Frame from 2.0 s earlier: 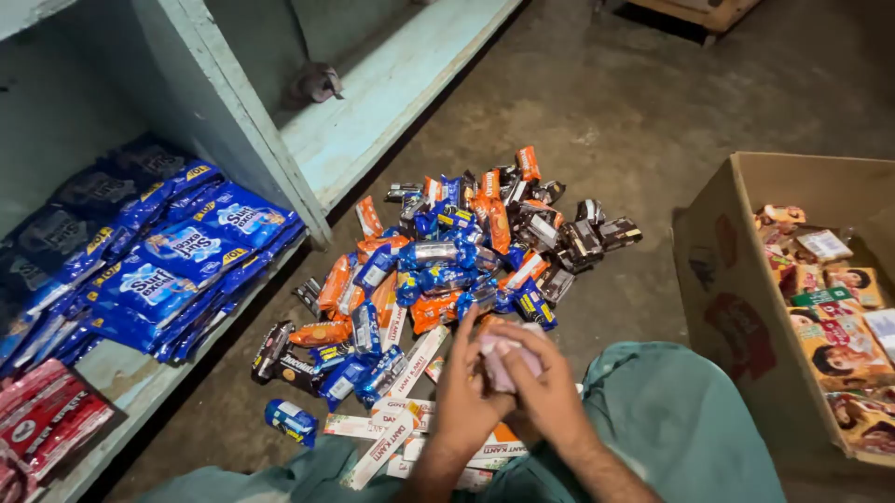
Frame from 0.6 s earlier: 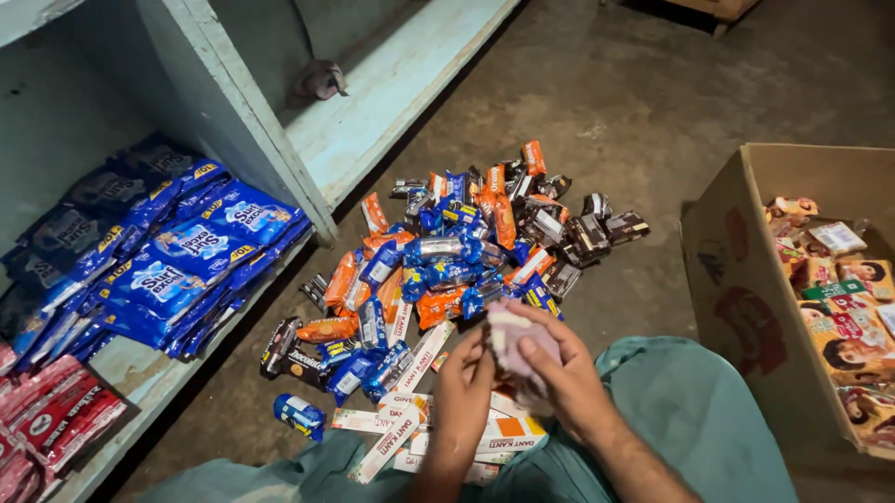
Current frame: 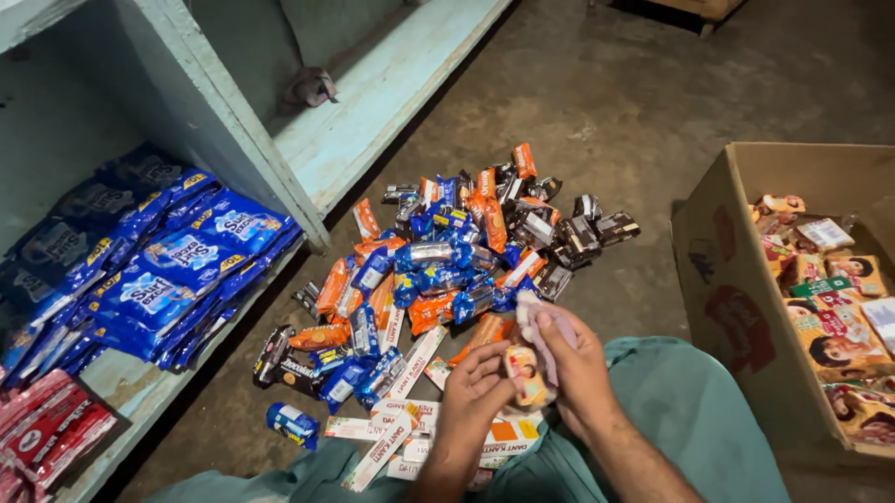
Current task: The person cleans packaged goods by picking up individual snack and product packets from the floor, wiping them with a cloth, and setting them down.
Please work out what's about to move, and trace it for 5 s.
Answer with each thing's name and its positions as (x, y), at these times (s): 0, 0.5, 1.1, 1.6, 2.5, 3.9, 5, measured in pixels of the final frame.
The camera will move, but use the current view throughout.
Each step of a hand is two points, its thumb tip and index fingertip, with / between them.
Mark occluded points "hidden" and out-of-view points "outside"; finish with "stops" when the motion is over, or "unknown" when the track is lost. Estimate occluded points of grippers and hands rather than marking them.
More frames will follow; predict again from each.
pink striped cloth: (543, 333) (506, 344) (518, 373) (531, 347) (621, 304) (517, 350) (516, 342)
small yellow biscuit packet: (524, 374) (467, 342) (504, 335) (465, 322) hidden hidden hidden
blue cookie packet: (475, 298) (475, 298) (475, 298) (475, 298) (475, 298) (512, 389) (512, 404)
left hand: (516, 380)/(508, 345) (467, 348)/(460, 317) (514, 366)/(494, 326) (467, 340)/(442, 309) (488, 328)/(455, 290) (524, 394)/(510, 374) (488, 367)/(513, 347)
right hand: (546, 318)/(530, 308) (500, 366)/(492, 346) (540, 316)/(493, 319) (548, 321)/(527, 314) (680, 285)/(625, 272) (536, 343)/(525, 317) (516, 346)/(513, 313)

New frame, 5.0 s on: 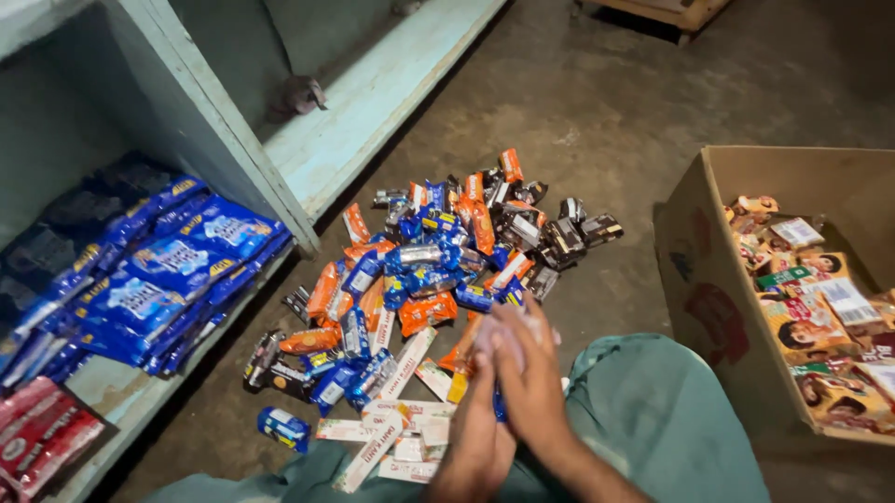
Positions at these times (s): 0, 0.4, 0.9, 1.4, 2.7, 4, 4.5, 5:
pink striped cloth: (501, 340) (536, 339) (476, 400) (551, 382) (537, 307) (500, 338) (461, 375) (513, 345)
blue cookie packet: (499, 401) (499, 366) (422, 350) (543, 309) (758, 234) stops
blue and yellow snack packet: (516, 295) (516, 295) (516, 295) (516, 295) (515, 300) (498, 379) (487, 374) (477, 368)
left hand: (475, 366)/(500, 346) (473, 355)/(496, 336) (394, 343)/(411, 330) (452, 334)/(471, 320) (456, 349)/(462, 347) (511, 407)/(508, 347) (497, 379)/(493, 355) (457, 352)/(482, 340)
right hand: (501, 343)/(498, 311) (566, 309)/(528, 296) (490, 378)/(474, 389) (560, 320)/(524, 336) (521, 321)/(543, 295) (524, 332)/(518, 316) (473, 364)/(460, 346) (519, 346)/(516, 314)

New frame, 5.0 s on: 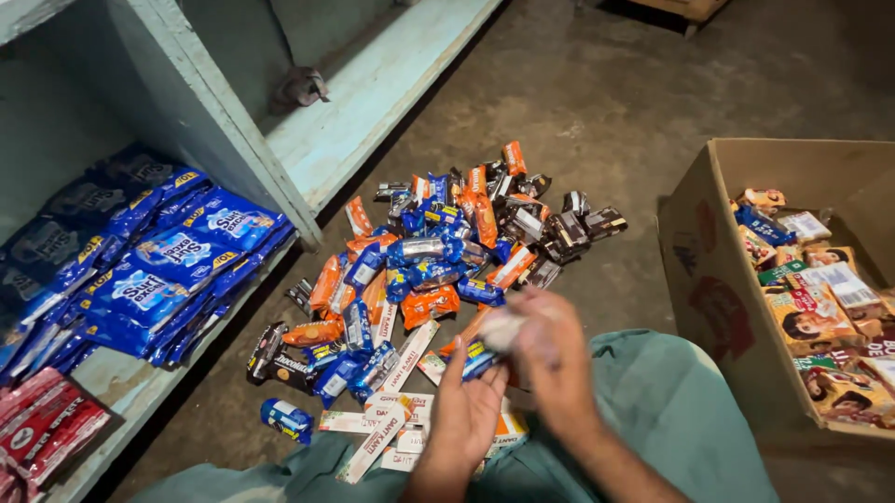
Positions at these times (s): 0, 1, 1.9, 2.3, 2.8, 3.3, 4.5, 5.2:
pink striped cloth: (515, 335) (530, 364) (503, 341) (465, 392) (517, 392) (624, 313) (509, 331) (530, 346)
blue and yellow snack packet: (478, 359) (497, 339) (500, 379) (430, 339) (490, 327) (847, 202) hidden hidden
blue cookie packet: (431, 272) (431, 272) (431, 272) (431, 272) (431, 272) (431, 272) (495, 350) (485, 340)
left hand: (458, 342)/(483, 330) (495, 345)/(476, 318) (480, 350)/(500, 336) (408, 337)/(445, 338) (472, 325)/(487, 311) (457, 328)/(449, 312) (510, 348)/(514, 325) (485, 341)/(489, 321)
right hand: (521, 336)/(517, 304) (531, 318)/(509, 311) (514, 335)/(503, 301) (465, 399)/(444, 383) (501, 354)/(492, 355) (657, 266)/(642, 252) (513, 307)/(508, 281) (572, 294)/(514, 299)

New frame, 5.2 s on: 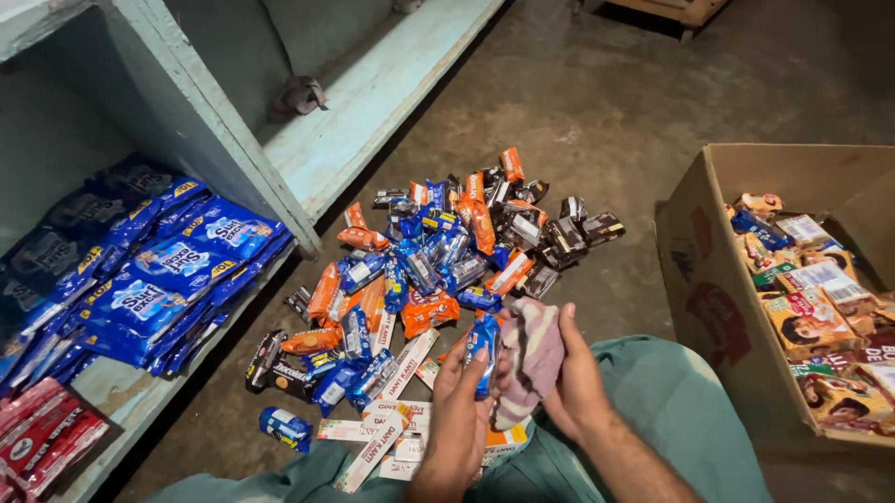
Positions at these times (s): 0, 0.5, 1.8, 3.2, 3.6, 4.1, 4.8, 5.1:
pink striped cloth: (527, 358) (511, 373) (511, 375) (525, 348) (500, 355) (510, 406) (585, 337) (581, 338)
blue cookie packet: (482, 352) (494, 342) (487, 346) (460, 359) (478, 385) (475, 351) hidden hidden
blue cookie packet: (371, 380) (371, 380) (371, 380) (371, 380) (371, 380) (371, 380) (372, 367) (383, 341)
left hand: (482, 353)/(487, 332) (487, 370)/(489, 336) (494, 359)/(500, 337) (442, 341)/(464, 338) (463, 352)/(482, 349) (460, 345)/(462, 324) (380, 384)/(364, 355) (397, 340)/(369, 333)
right hand: (569, 305)/(511, 310) (508, 348)/(494, 333) (517, 336)/(494, 314) (541, 317)/(518, 300) (493, 365)/(494, 329) (494, 363)/(484, 346) (586, 301)/(576, 285) (634, 291)/(578, 284)

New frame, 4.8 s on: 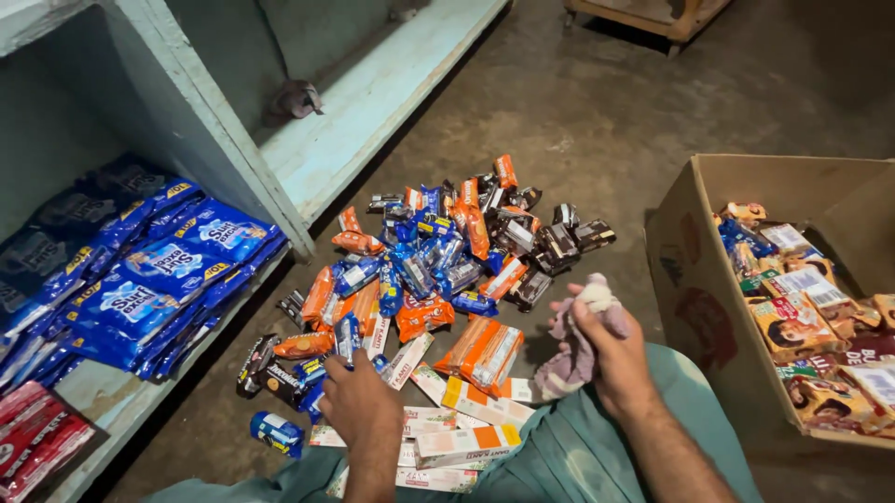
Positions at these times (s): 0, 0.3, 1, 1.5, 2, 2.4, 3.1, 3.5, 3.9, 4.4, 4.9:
pink striped cloth: (580, 338) (576, 339) (518, 362) (480, 346) (540, 344) (455, 372) (523, 379) (504, 382) (522, 390) (509, 369) (482, 378)
blue cookie packet: (369, 367) (381, 341) (506, 406) (495, 388) (485, 372) (439, 345) (496, 382) (469, 376) (495, 383) (463, 359) (444, 363)
left hand: (377, 384)/(361, 355) (395, 340)/(366, 334) (499, 367)/(517, 362) (464, 352)/(479, 331) (464, 355)/(483, 341) (433, 355)/(457, 350) (506, 371)/(513, 362) (494, 381)/(469, 346) (517, 401)/(480, 342) (437, 347)/(440, 343) (423, 352)/(449, 347)
right hand: (581, 303)/(571, 287) (628, 293)/(573, 286) (539, 319)/(517, 328) (478, 358)/(486, 317) (533, 326)/(543, 303) (452, 406)/(452, 357) (532, 314)/(505, 325) (488, 344)/(472, 338) (503, 340)/(497, 344) (544, 321)/(503, 310) (473, 395)/(465, 359)

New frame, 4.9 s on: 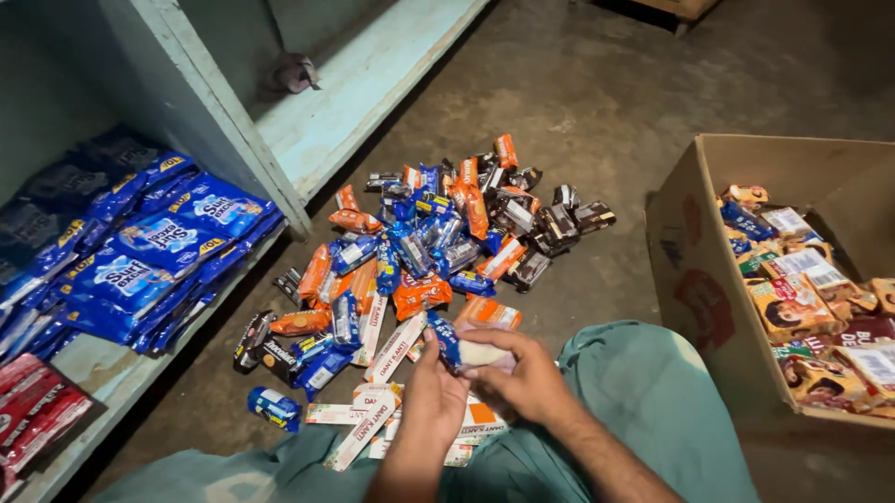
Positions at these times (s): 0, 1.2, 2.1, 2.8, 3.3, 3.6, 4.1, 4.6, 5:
pink striped cloth: (484, 358) (519, 374) (554, 350) (467, 340) (528, 349) (482, 377) (530, 368) (477, 350) (471, 365)
blue cookie packet: (446, 342) (487, 308) hidden hidden hidden hidden hidden hidden hidden
blue cookie packet: (345, 321) (345, 321) (353, 325) (457, 315) (507, 353) (458, 334) (525, 363) (467, 329) (429, 338)
left hand: (425, 332)/(451, 327) (473, 321)/(469, 297) (356, 323)/(347, 315) (452, 338)/(464, 323) (504, 332)/(506, 308) (456, 333)/(444, 325) (512, 344)/(534, 354) (437, 336)/(472, 324) (405, 341)/(433, 321)
right hand: (475, 375)/(466, 339) (495, 336)/(492, 319) (597, 295)/(554, 300) (463, 359)/(472, 311) (546, 299)/(503, 298) (495, 338)/(470, 317) (553, 302)/(526, 303) (485, 336)/(484, 312) (462, 385)/(449, 365)

